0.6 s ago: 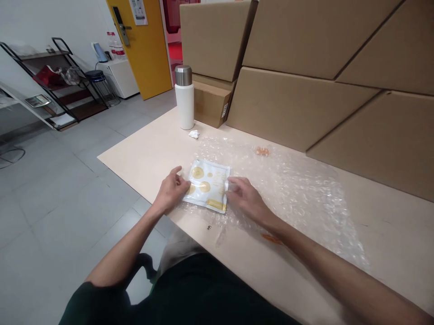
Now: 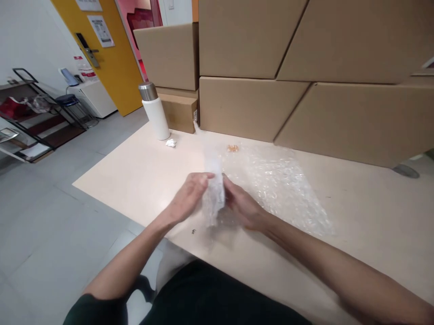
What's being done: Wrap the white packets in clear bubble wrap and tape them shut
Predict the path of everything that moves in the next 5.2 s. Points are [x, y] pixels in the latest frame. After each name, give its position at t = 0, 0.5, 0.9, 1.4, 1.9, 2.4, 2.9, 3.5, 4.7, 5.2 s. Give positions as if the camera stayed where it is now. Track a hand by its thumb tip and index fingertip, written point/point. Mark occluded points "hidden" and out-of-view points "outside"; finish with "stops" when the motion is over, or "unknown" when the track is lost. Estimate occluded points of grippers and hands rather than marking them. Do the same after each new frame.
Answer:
white packet with yellow print: [215, 190] [228, 177] [239, 189] [279, 183] [287, 187] [269, 198] [237, 177] [238, 176] [251, 170] [217, 168]
clear bubble wrap sheet: [254, 188] [263, 181] [267, 184] [287, 187] [290, 186] [277, 208] [240, 182] [240, 183] [257, 183] [236, 162]
left hand: [205, 179]/[214, 178] [239, 197]/[235, 187] [226, 175]/[222, 166] [299, 206]/[299, 192] [298, 205]/[300, 190] [233, 147]/[262, 165] [231, 164]/[222, 147] [231, 195]/[230, 158] [235, 172]/[241, 169] [208, 174]/[210, 170]
right hand: [221, 175]/[205, 182] [240, 187]/[235, 180] [250, 177]/[237, 180] [312, 186]/[307, 178] [286, 172]/[293, 173] [295, 168]/[284, 166] [249, 165]/[249, 155] [244, 195]/[248, 157] [282, 165]/[280, 161] [301, 160]/[304, 146]

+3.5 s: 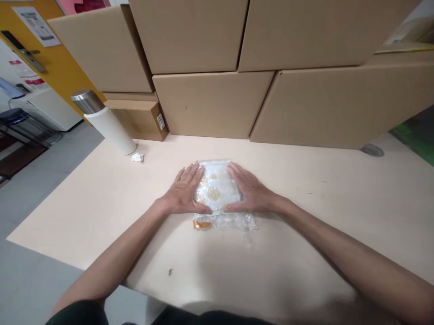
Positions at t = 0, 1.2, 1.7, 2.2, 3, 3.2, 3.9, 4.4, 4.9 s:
white packet with yellow print: [216, 188] [225, 186] [187, 191] [190, 199] [202, 205] [202, 205] [161, 202] [159, 203] [152, 205]
clear bubble wrap sheet: [220, 195] [235, 199] [210, 174] [226, 192] [228, 199] [229, 202] [219, 199] stops
left hand: [210, 213]/[205, 168] [204, 198]/[214, 187] [175, 201]/[178, 195] [173, 219]/[164, 201] [131, 225]/[112, 212] [163, 218]/[165, 223] [134, 208]/[135, 216] [135, 207]/[135, 215] [134, 206]/[133, 207]
right hand: [225, 210]/[223, 165] [257, 175]/[255, 168] [275, 172]/[277, 152] [253, 198]/[251, 186] [271, 197]/[271, 185] [269, 198]/[273, 190] [267, 201]/[271, 190] [267, 182]/[275, 158] [152, 221]/[156, 206]

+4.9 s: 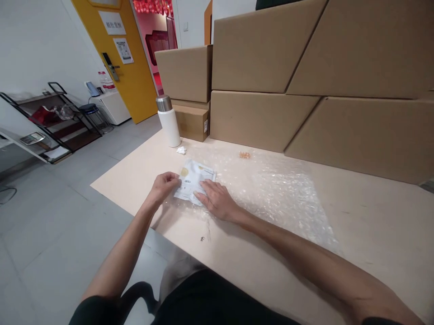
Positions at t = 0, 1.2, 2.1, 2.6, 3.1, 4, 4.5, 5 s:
white packet with yellow print: [196, 182] [232, 181] [287, 194] [292, 218] [263, 193] [259, 189] [261, 191] [261, 193]
clear bubble wrap sheet: [251, 191] [262, 185] [281, 192] [289, 227] [263, 199] stops
left hand: [183, 180]/[179, 182] [227, 179]/[219, 169] [285, 212]/[301, 206] [258, 159]/[278, 172] [254, 178]/[245, 163] [249, 207]/[246, 167] [244, 172]/[235, 173] [247, 165]/[243, 174]

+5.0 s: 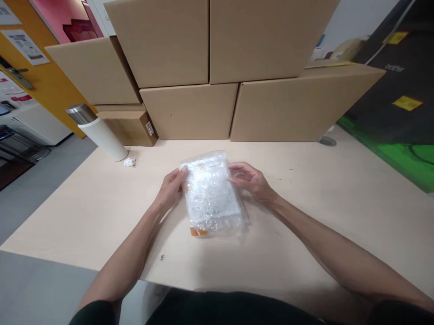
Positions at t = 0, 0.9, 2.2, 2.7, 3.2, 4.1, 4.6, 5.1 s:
white packet with yellow print: [210, 190] [210, 188] [200, 189] [202, 189] [164, 194] [161, 192] [195, 185] [201, 179]
clear bubble wrap sheet: [213, 196] [223, 195] [220, 180] [216, 181] [216, 181] [214, 181] [221, 173] [223, 171]
left hand: [188, 168]/[190, 176] [241, 234]/[244, 189] [141, 207]/[141, 198] [183, 190]/[180, 196] [147, 197]/[143, 203] [146, 186]/[145, 193] [195, 186]/[204, 185] [218, 205]/[217, 198]
right hand: [230, 179]/[229, 169] [222, 187]/[227, 190] [252, 163]/[257, 162] [236, 179]/[232, 179] [235, 182]/[234, 185] [164, 214]/[158, 198] [199, 203]/[192, 197] [215, 185]/[211, 189]

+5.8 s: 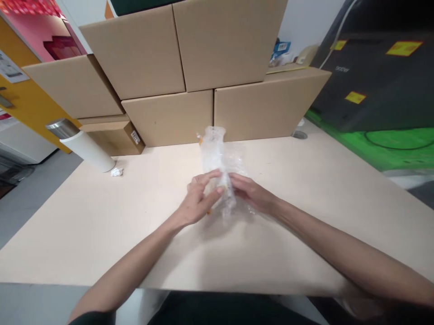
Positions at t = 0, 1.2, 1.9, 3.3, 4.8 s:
white packet with yellow print: [220, 181] [220, 213] [187, 193] stops
clear bubble wrap sheet: [222, 176] [225, 214] [197, 198] [201, 205] [198, 199]
left hand: [223, 189]/[223, 175] [194, 184]/[203, 168] [175, 179]/[163, 171] [184, 217]/[178, 176] [176, 196]/[172, 173]
right hand: [225, 179]/[215, 178] [220, 180]/[219, 177] [184, 188]/[187, 170] [203, 215]/[192, 177] [195, 212]/[191, 175]

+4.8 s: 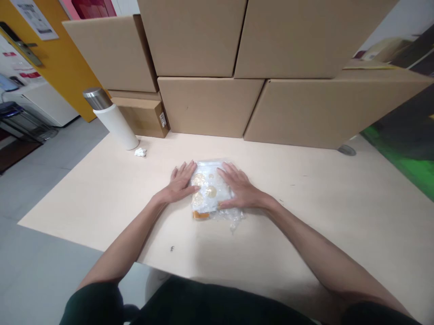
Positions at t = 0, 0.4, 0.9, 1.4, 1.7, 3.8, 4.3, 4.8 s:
white packet with yellow print: [211, 188] [211, 187] [215, 189] [214, 188] [216, 182] [221, 201] [182, 191] [180, 191]
clear bubble wrap sheet: [214, 193] [214, 192] [218, 193] [217, 191] [223, 189] [241, 194] [238, 194] [232, 193]
left hand: [200, 188]/[197, 164] [203, 204]/[198, 169] [204, 199]/[201, 170] [208, 203]/[218, 186] [204, 196]/[212, 175] [202, 203]/[194, 214] [166, 193]/[159, 202] [159, 192]/[155, 197]
right hand: [217, 209]/[215, 170] [226, 210]/[217, 171] [236, 175]/[234, 169] [234, 179]/[237, 186] [234, 174]/[230, 178] [298, 200]/[300, 194] [295, 202]/[298, 196] [228, 195]/[220, 185]

